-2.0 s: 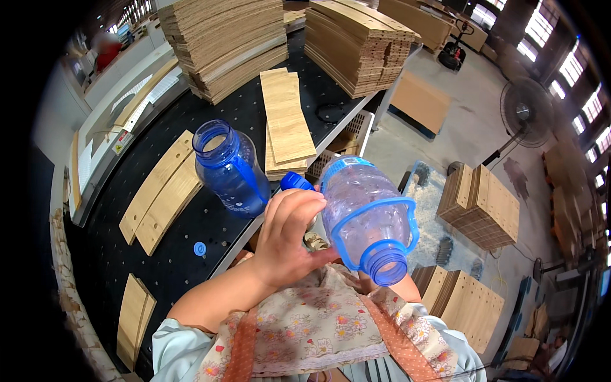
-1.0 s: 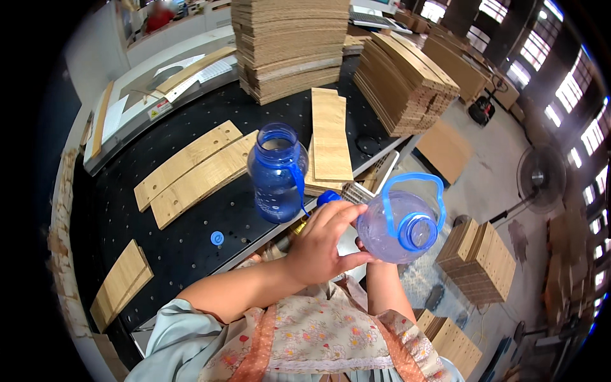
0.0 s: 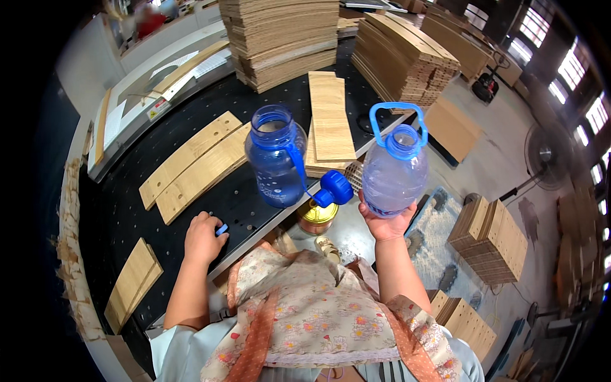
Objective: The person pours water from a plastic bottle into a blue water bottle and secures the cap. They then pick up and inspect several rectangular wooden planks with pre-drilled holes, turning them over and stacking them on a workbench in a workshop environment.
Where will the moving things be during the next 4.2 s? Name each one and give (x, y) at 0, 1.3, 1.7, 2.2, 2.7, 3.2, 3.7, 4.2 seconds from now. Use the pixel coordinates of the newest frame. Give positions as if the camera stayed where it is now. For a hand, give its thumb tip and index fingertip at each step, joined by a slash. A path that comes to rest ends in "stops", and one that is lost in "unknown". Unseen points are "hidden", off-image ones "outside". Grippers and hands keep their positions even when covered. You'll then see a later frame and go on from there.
clear plastic bottle with blue handle: (394, 175) (398, 172) (397, 172) (396, 175) (370, 190) (375, 181) (377, 189) (377, 183)
small light-blue bottle cap: (221, 229) (200, 250) (195, 247) (192, 212) (323, 135) (356, 142) (385, 164) (370, 153)
left hand: (225, 238)/(219, 225) (203, 250)/(195, 222) (202, 250)/(201, 237) (184, 204)/(189, 200) (331, 155)/(336, 118) (361, 152)/(359, 120) (382, 180)/(402, 159) (382, 164)/(372, 139)
right hand: (417, 197)/(388, 174) (414, 199)/(389, 178) (413, 198)/(387, 176) (414, 197)/(390, 177) (410, 205)/(383, 181) (417, 210)/(395, 181) (418, 201)/(389, 183) (419, 203)/(393, 185)

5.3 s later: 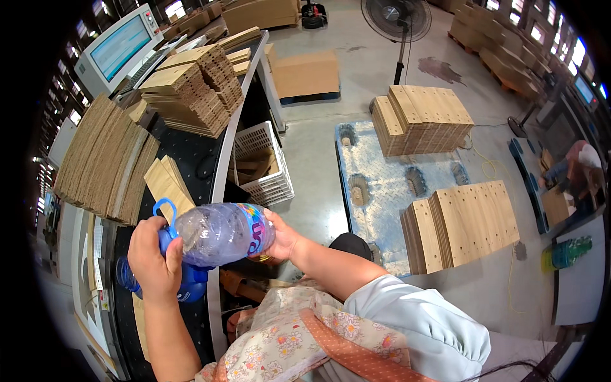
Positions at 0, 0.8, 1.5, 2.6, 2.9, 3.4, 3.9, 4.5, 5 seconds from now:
clear plastic bottle with blue handle: (220, 234) (273, 209) (391, 268) (374, 267) stops
small light-blue bottle cap: (164, 240) (272, 204) (388, 268) (382, 286) stops
dark-blue tethered lid: (201, 263) (201, 263) (201, 263) (201, 263) (201, 263) (201, 263) (201, 263) (102, 285) (108, 298)
left hand: (181, 238)/(166, 230) (267, 227)/(255, 194) (267, 275)/(262, 248) (271, 268)/(270, 244) (269, 279)/(263, 255) (272, 300)/(261, 277) (187, 332)/(177, 325) (162, 333)/(145, 325) (163, 276)/(121, 264)
right hand: (266, 206)/(241, 221) (280, 191)/(281, 191) (392, 264)/(395, 263) (374, 300)/(373, 298) (375, 284)/(380, 279) (404, 275)/(405, 274) (242, 243)/(245, 253) (127, 247)/(110, 237) (126, 263)/(116, 257)

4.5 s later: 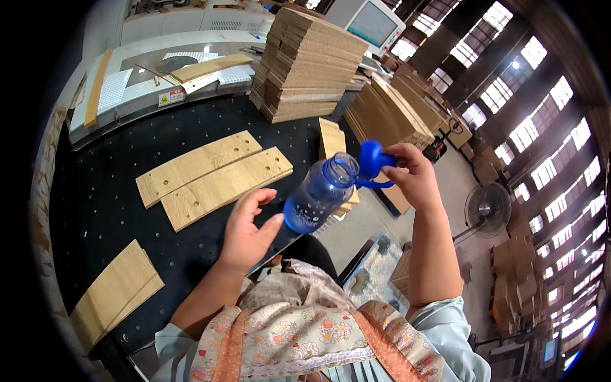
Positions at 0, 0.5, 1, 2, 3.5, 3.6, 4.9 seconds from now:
blue water bottle: (320, 194) (326, 191) (324, 196) (333, 195) (407, 281) (398, 287) (381, 288)
dark-blue tethered lid: (373, 159) (349, 161) (351, 158) (350, 160) (433, 263) (420, 271) (403, 277)
left hand: (277, 217)/(273, 192) (336, 198)/(323, 148) (336, 202)/(318, 151) (341, 217)/(324, 162) (336, 248)/(343, 235) (328, 247)/(336, 235) (305, 269)/(310, 255)
right hand: (384, 172)/(387, 154) (357, 166)/(350, 151) (353, 174)/(345, 153) (351, 195)/(345, 154) (421, 266)/(418, 268) (412, 278)/(410, 280) (402, 283)/(405, 284)

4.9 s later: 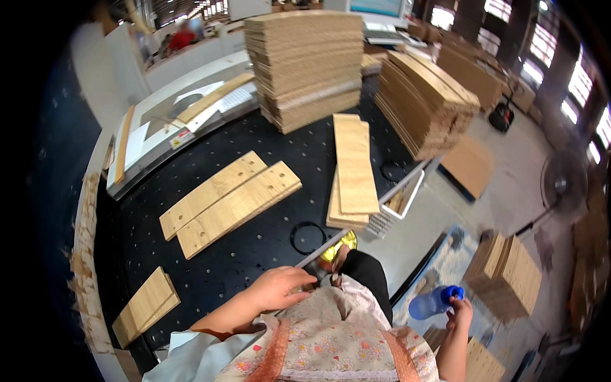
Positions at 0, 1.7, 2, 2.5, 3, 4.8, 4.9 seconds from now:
blue water bottle: (432, 303) (412, 279) (398, 287) (408, 280) (410, 282) hidden hidden
dark-blue tethered lid: (453, 295) (437, 272) (420, 283) (405, 277) (405, 281) hidden hidden
left hand: (306, 296)/(313, 281) (192, 221)/(195, 203) (100, 199)/(128, 159) (269, 296)/(283, 293) (287, 301)/(286, 300) (135, 166)/(134, 167) (135, 166)/(134, 168)
right hand: (454, 300)/(458, 300) (443, 273)/(445, 263) (427, 287)/(429, 275) (411, 277)/(412, 267) (412, 262)/(414, 253) (426, 218)/(429, 212) (425, 218)/(429, 212)

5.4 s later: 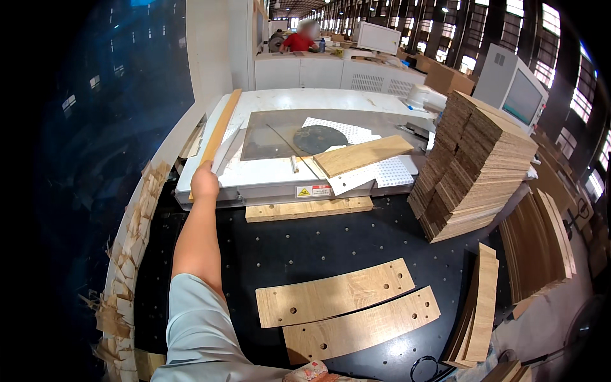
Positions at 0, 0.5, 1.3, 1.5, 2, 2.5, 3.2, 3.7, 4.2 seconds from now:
blue water bottle: hidden hidden (325, 156) (257, 133) (230, 135) stops
dark-blue tethered lid: hidden hidden (345, 88) (256, 85) (223, 92) stops
white dotted sticker sheet: (225, 149) (208, 163) (173, 369) (163, 360) (162, 352) (249, 315) (348, 276) (297, 225) (285, 190)
left hand: (208, 171)/(210, 165) (201, 170)/(204, 165) (175, 369)/(166, 342) (171, 376)/(157, 343) (171, 373)/(163, 342) (302, 364)/(307, 359) (306, 289)/(288, 258) (274, 242)/(262, 217) (268, 203)/(260, 180)
right hand: (501, 360)/(504, 356) (515, 381)/(518, 377) (382, 56)/(386, 60) (273, 63)/(278, 63) (238, 106)/(250, 91) (328, 321)/(318, 332) (369, 306)/(360, 297) (347, 249)/(349, 247) (338, 176)/(337, 173)

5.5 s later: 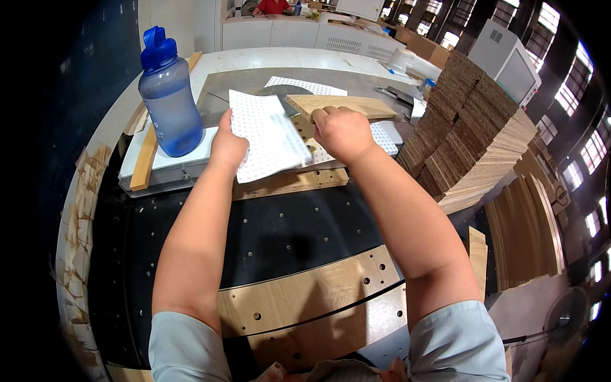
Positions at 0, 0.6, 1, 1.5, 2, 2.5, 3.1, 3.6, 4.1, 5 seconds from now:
white dotted sticker sheet: (266, 136) (290, 111) (293, 102) stops
plain wooden plank: (342, 106) (339, 111) (339, 119) stops
wooden plank with drilled holes: (282, 183) (282, 183) (282, 183) (282, 183) (282, 183) (282, 183) (282, 183) (278, 185) (292, 191) (316, 276)
left hand: (244, 140)/(239, 115) (285, 117)/(266, 102) (263, 134)/(252, 120) (254, 345)/(262, 322) outside outside (182, 201)/(170, 196) (198, 189)/(192, 189) (254, 190)/(237, 180) (254, 364)/(251, 334)
right hand: (321, 127)/(324, 125) (314, 137)/(316, 134) (310, 147)/(307, 143) (339, 341)/(324, 328) outside outside (441, 363)/(442, 359) (463, 364)/(464, 359) (458, 362)/(461, 357) (434, 372)/(433, 367)

